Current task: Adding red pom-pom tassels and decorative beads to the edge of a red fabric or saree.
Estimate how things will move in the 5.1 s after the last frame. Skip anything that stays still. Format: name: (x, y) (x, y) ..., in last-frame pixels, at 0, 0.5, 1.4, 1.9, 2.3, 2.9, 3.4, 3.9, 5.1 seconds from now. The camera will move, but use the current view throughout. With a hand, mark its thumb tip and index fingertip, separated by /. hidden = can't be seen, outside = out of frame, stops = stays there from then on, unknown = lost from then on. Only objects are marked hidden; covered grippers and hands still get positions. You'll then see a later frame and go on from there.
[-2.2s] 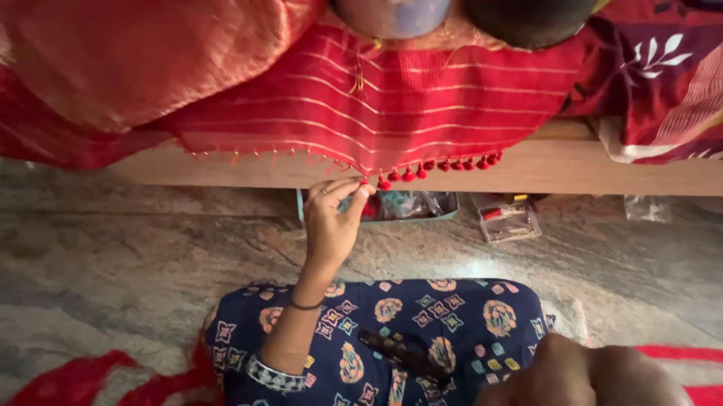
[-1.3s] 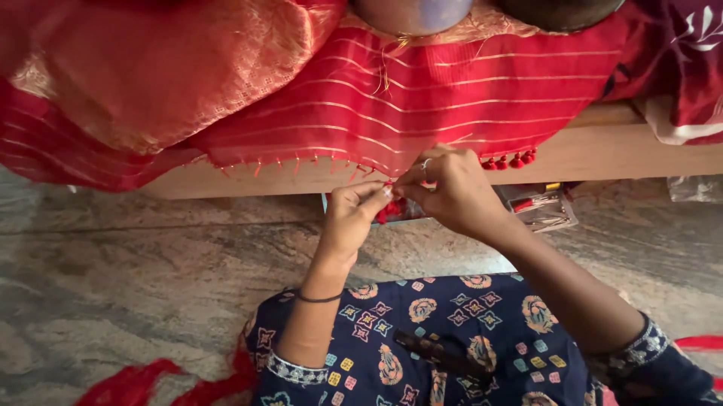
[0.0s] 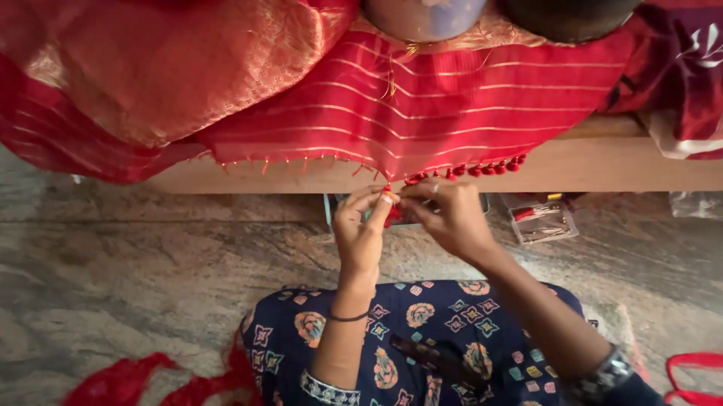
red saree with gold stripes: (305, 85) (301, 80) (299, 80) (291, 84) (287, 72) (281, 79) stops
red tassel thread bundle: (391, 213) (375, 213) (387, 213) (384, 220) (394, 211) (397, 218) stops
left hand: (387, 197)/(394, 198) (383, 194)/(379, 187) (379, 201)/(379, 194) (376, 204)/(376, 199) (387, 200)/(383, 196) (398, 193)/(394, 193) stops
right hand: (405, 203)/(404, 194) (369, 166)/(365, 161) (404, 208)/(390, 198) (392, 192)/(386, 184) (406, 202)/(398, 194) (415, 193)/(407, 175) (410, 194)/(404, 193) (412, 191)/(404, 193) (407, 198)/(409, 196)

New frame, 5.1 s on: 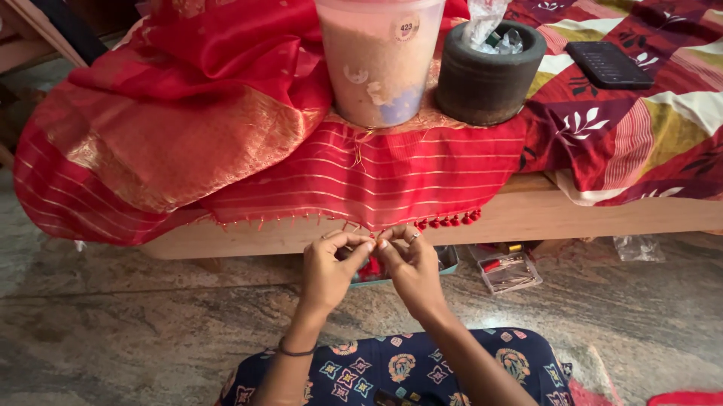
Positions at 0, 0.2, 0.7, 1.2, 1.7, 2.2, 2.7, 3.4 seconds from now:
red tassel thread bundle: (372, 265) (375, 268) (371, 267) (374, 265) (382, 264) (378, 264) (375, 261) (381, 249)
left hand: (368, 244)/(366, 241) (367, 242)/(363, 241) (368, 240)/(368, 243) (360, 242)/(357, 243) (379, 241)/(377, 236) (372, 232)/(368, 224) (365, 230)/(364, 229) (364, 219)/(372, 223)
right hand: (379, 243)/(381, 242) (378, 244)/(377, 237) (376, 249)/(377, 242) (385, 250)/(384, 251) (393, 240)/(393, 239) (382, 234)/(379, 221) (380, 237)/(384, 231) (399, 218)/(399, 216)

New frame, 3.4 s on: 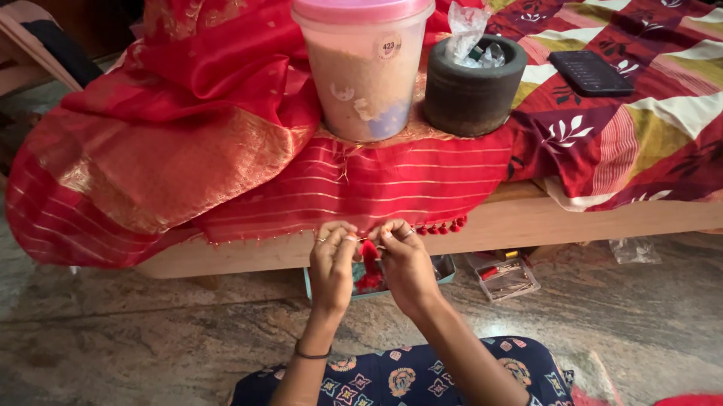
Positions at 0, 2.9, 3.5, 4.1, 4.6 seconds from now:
red saree with gold stripes: (258, 165) (259, 178) (263, 176) (266, 177) (275, 177)
red tassel thread bundle: (369, 264) (351, 274) (356, 272) (357, 243) (365, 261)
large black-handled scissors: hidden hidden (426, 329) (430, 330) (466, 303)
left hand: (351, 235)/(359, 239) (337, 257)/(339, 258) (336, 261)/(338, 261) (346, 249)/(343, 244) (362, 243)/(370, 240)

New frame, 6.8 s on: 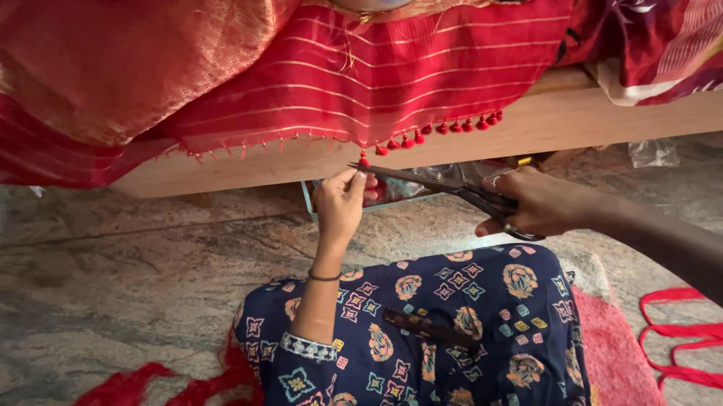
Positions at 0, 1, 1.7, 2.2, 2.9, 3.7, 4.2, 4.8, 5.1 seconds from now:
red saree with gold stripes: (269, 65) (254, 63) (254, 63) (254, 63) (238, 63) (238, 64) (250, 68) (252, 72) (245, 64)
red tassel thread bundle: (367, 186) (362, 204) hidden hidden hidden hidden hidden hidden hidden
left hand: (360, 171)/(369, 177) (355, 179)/(368, 181) (337, 200)/(327, 205) (334, 127)/(346, 124) (346, 152)/(347, 148) (338, 149)/(359, 140) (377, 158)/(385, 150) (384, 157)/(382, 151) (382, 149)/(392, 142)
right hand: (477, 236)/(502, 210) (401, 288)/(400, 254) (502, 332)/(509, 336) (464, 225)/(469, 222) (530, 117)/(536, 113) (534, 127)/(526, 126) (562, 130)/(556, 130) (563, 132)/(559, 130) (562, 137)/(558, 137)

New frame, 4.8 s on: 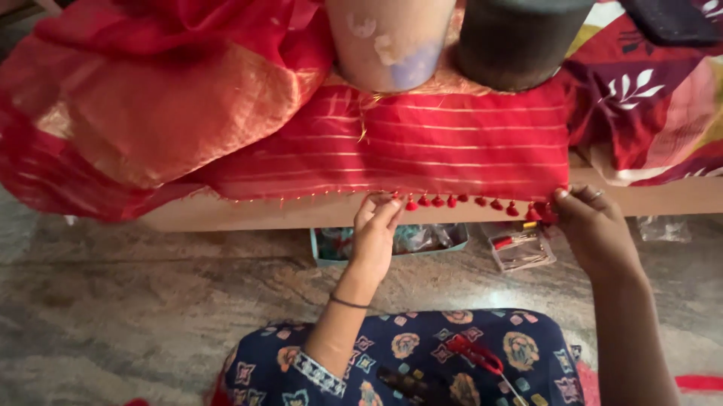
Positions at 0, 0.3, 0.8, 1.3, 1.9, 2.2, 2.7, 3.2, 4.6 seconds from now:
red saree with gold stripes: (280, 122) (275, 115) (282, 121) (285, 108) (285, 111) (288, 104) (283, 112) (283, 112) (289, 102)
needle with red thread: (477, 355) (477, 355) (477, 355) (477, 355) (477, 355) (477, 355) (477, 355) (475, 355) (396, 255)
left hand: (392, 202)/(391, 196) (391, 195)/(400, 189) (406, 204)/(408, 206) (402, 192)/(417, 185) (432, 202)/(438, 198) (438, 200)/(438, 192) (390, 203)/(405, 190) (395, 243)/(397, 225) (377, 177)/(376, 170)
right hand: (563, 193)/(558, 191) (561, 199)/(557, 198) (560, 191)/(561, 191) (577, 181)/(574, 179) (578, 188)/(577, 187) (581, 185)/(574, 187) (516, 300)/(516, 299) (494, 378)/(498, 372) (404, 235)/(405, 233)

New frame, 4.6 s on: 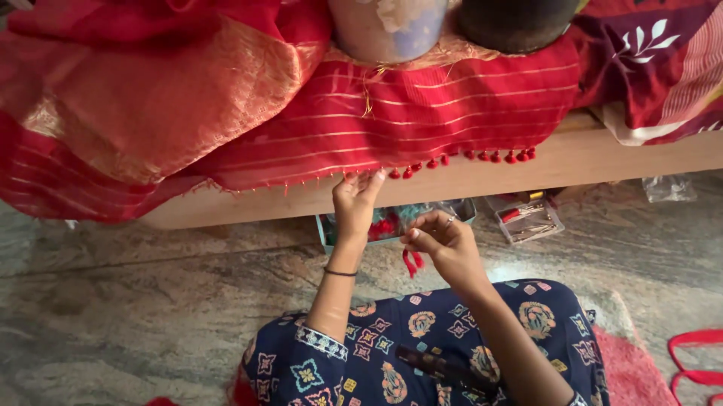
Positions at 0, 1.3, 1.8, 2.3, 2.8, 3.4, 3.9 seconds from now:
red saree with gold stripes: (282, 104) (288, 104) (296, 100) stops
needle with red thread: (411, 255) (420, 220) (422, 210) (421, 205) (420, 202) (416, 200) (414, 197)
left hand: (380, 174)/(378, 167) (383, 197)/(383, 196) (387, 198)/(392, 192) (386, 197)/(388, 190) (383, 197)/(381, 195) (376, 196)/(376, 198) (374, 196)/(371, 197)
right hand: (414, 232)/(415, 229) (406, 204)/(410, 201) (409, 198)/(410, 202) (410, 197)/(413, 204) (407, 198)/(412, 202) (403, 197)/(406, 200) (395, 193)/(398, 198)

